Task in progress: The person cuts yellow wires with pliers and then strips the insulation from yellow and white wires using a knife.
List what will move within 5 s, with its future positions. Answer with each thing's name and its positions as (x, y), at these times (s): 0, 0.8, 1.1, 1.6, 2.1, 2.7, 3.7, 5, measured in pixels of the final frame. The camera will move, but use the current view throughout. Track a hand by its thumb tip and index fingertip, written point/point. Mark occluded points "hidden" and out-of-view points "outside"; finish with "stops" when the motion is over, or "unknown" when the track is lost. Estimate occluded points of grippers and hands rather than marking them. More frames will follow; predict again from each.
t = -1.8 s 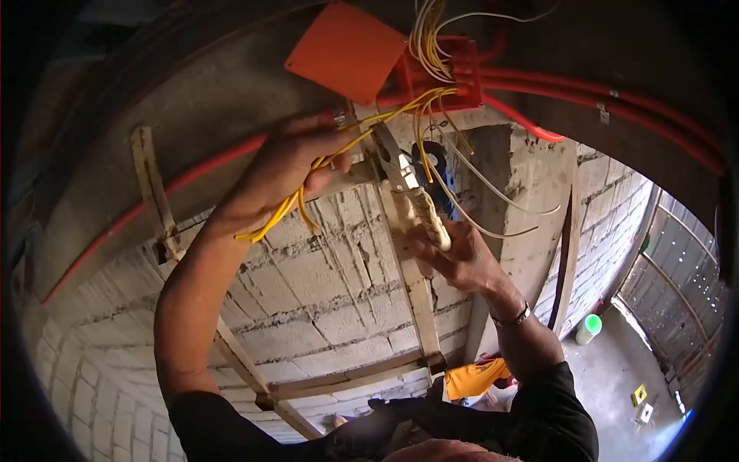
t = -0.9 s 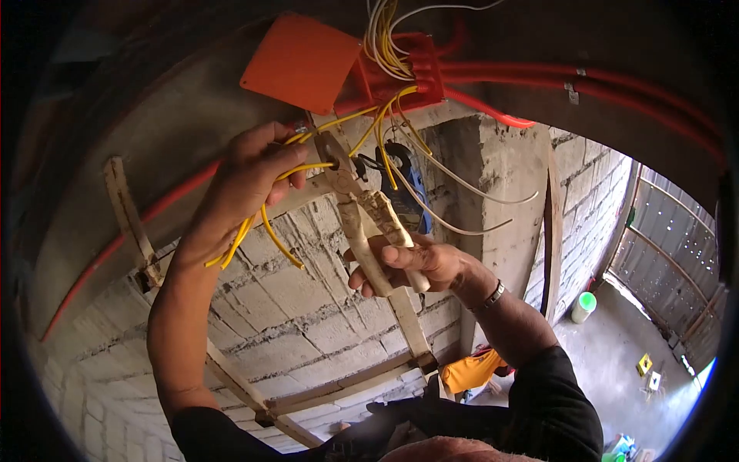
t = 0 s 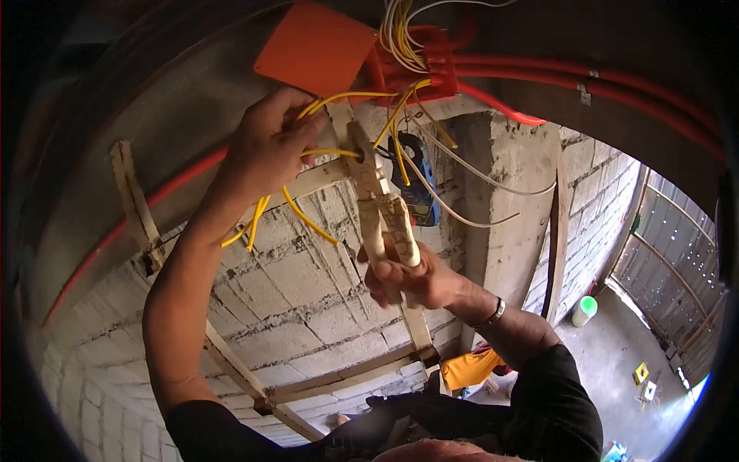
pliers with cream taped handles: (379, 202) (390, 205) (381, 202) (370, 184) (363, 180) (365, 194) (390, 277) (399, 290)
bunch of yellow wire lengths: (275, 191) (255, 190) (256, 196) (260, 210) (268, 198) (276, 203) (294, 335) (338, 330)
left hand: (324, 116)/(319, 116) (304, 144)/(303, 158) (311, 149)/(303, 167) (323, 161)/(312, 180) (320, 155)/(308, 174) (326, 159)/(321, 172) (312, 290)/(307, 283) (337, 340)/(334, 338)
right hand: (377, 268)/(361, 262) (401, 259)/(382, 252) (399, 253)/(384, 237) (385, 234)/(375, 200) (391, 214)/(367, 235) (371, 239)/(361, 251) (397, 283)/(376, 264) (393, 252)/(374, 284)

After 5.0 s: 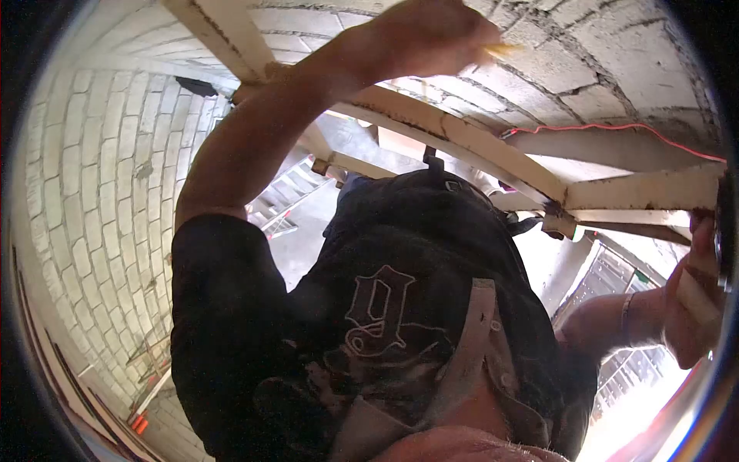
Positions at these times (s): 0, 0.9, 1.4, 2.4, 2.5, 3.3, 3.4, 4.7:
pliers with cream taped handles: (702, 289) (654, 383) (647, 421) hidden hidden hidden hidden hidden

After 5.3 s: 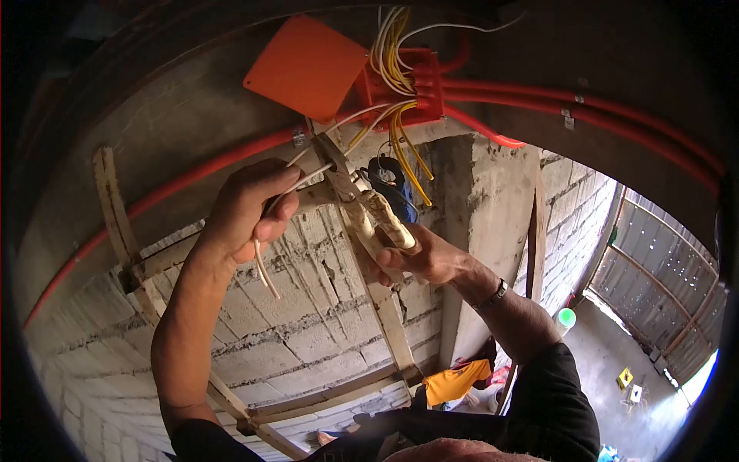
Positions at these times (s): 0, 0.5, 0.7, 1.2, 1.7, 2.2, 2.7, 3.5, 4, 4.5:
pliers with cream taped handles: (358, 199) (355, 199) (348, 196) (344, 184) (355, 194) (375, 218) (372, 212) (346, 197) (343, 192) (352, 200)
pair of long white wires: (275, 202) (273, 209) (278, 213) (286, 209) (282, 206) (266, 226) (263, 228) (270, 232) (268, 230) (269, 220)
left hand: (291, 167)/(286, 187) (311, 167)/(308, 145) (306, 167)/(306, 154) (324, 142)/(323, 157) (326, 149)/(327, 165) (304, 179)/(301, 172) (300, 164)/(294, 160) (309, 177)/(309, 174) (305, 176)/(311, 170) (309, 166)/(309, 164)
right hand: (377, 256)/(375, 263) (357, 258)/(365, 260) (344, 251)/(349, 255) (339, 242)/(331, 232) (354, 247)/(345, 258) (383, 266)/(389, 244) (382, 257)/(370, 240) (357, 241)/(363, 245) (352, 235)/(361, 246) (375, 224)/(347, 248)

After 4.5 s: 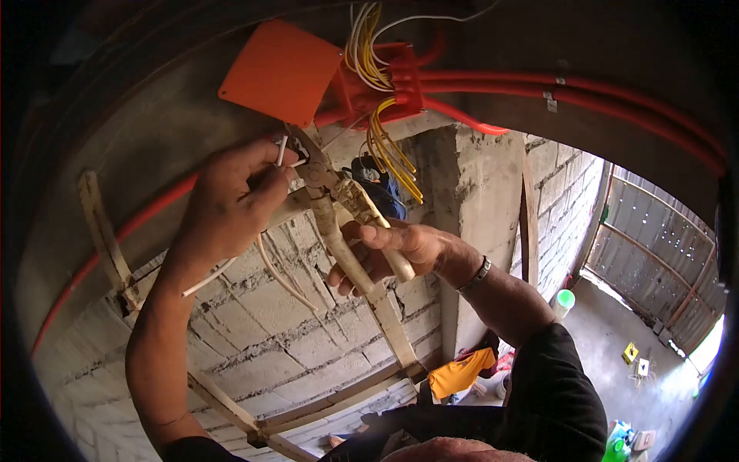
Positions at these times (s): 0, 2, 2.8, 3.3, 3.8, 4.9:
pliers with cream taped handles: (337, 202) (401, 289) (417, 301) (417, 317) (427, 314) (430, 322)
pair of long white wires: (254, 231) (241, 417) hidden hidden hidden hidden
left hand: (289, 172)/(290, 170) (216, 377)/(210, 366) (221, 337)/(198, 313) (368, 215)/(364, 158) (367, 199)/(365, 143) (354, 146)/(376, 115)
right hand: (362, 225)/(337, 251) (411, 299)/(373, 289) (397, 335)/(375, 316) (391, 354)/(381, 339) (401, 350)/(391, 344) (397, 355)/(387, 343)

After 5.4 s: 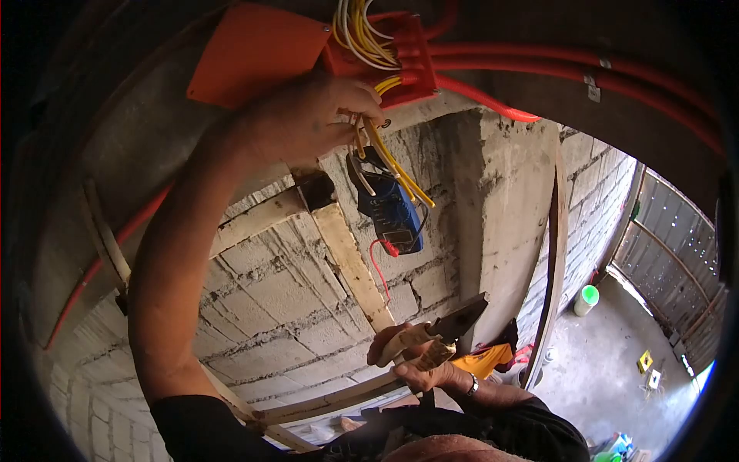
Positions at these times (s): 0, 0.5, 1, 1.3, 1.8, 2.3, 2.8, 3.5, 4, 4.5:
pliers with cream taped handles: (433, 337) (433, 335) (434, 336) (438, 332) (439, 330) (439, 327) (440, 319) (444, 308) stops
bundle of short yellow and white wires: (378, 141) (388, 129) (379, 145) (369, 143) (366, 134) (359, 135) (382, 138) (422, 108) (484, 118) (469, 120)
left hand: (352, 133)/(377, 116) (376, 104)/(379, 91) (356, 124)/(373, 117) (353, 120)/(364, 113) (343, 119)/(361, 108) (334, 121)/(348, 112) (360, 120)/(381, 111) (400, 116)/(402, 105) (488, 120)/(480, 104) (473, 139)/(458, 116)
right hand: (393, 370)/(380, 364) (394, 372)/(382, 361) (393, 370)/(382, 358) (392, 372)/(378, 355) (400, 368)/(379, 354) (401, 366)/(381, 357) (405, 363)/(382, 352) (415, 354)/(386, 351) (414, 356)/(385, 348) (411, 353)/(386, 341)

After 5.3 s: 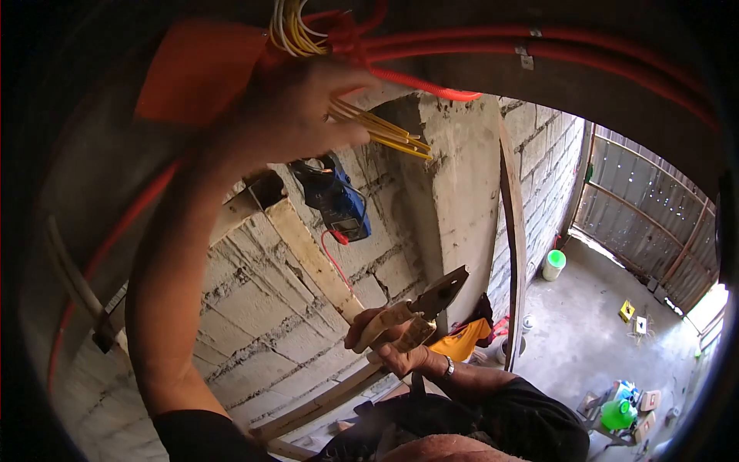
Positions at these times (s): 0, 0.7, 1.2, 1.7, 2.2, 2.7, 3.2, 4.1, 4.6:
pliers with cream taped handles: (412, 314) (383, 312) (355, 320) (351, 348) (346, 400) (301, 230) (424, 276) (440, 324) (421, 330)
left hand: (350, 143)/(368, 99) (316, 360)/(298, 338) (340, 375)/(330, 357) (359, 406)/(346, 382) (320, 390)/(328, 380) (349, 398)/(353, 379) (347, 387)/(349, 372) (368, 394)/(355, 386) (370, 391)/(357, 382)
right hand: (379, 354)/(360, 346) (355, 347)/(344, 327) (343, 359)/(336, 341) (345, 387)/(338, 384) (371, 432)/(375, 426) (419, 354)/(384, 253) (421, 348)/(416, 330) (427, 353)/(429, 357) (413, 351)/(413, 358)

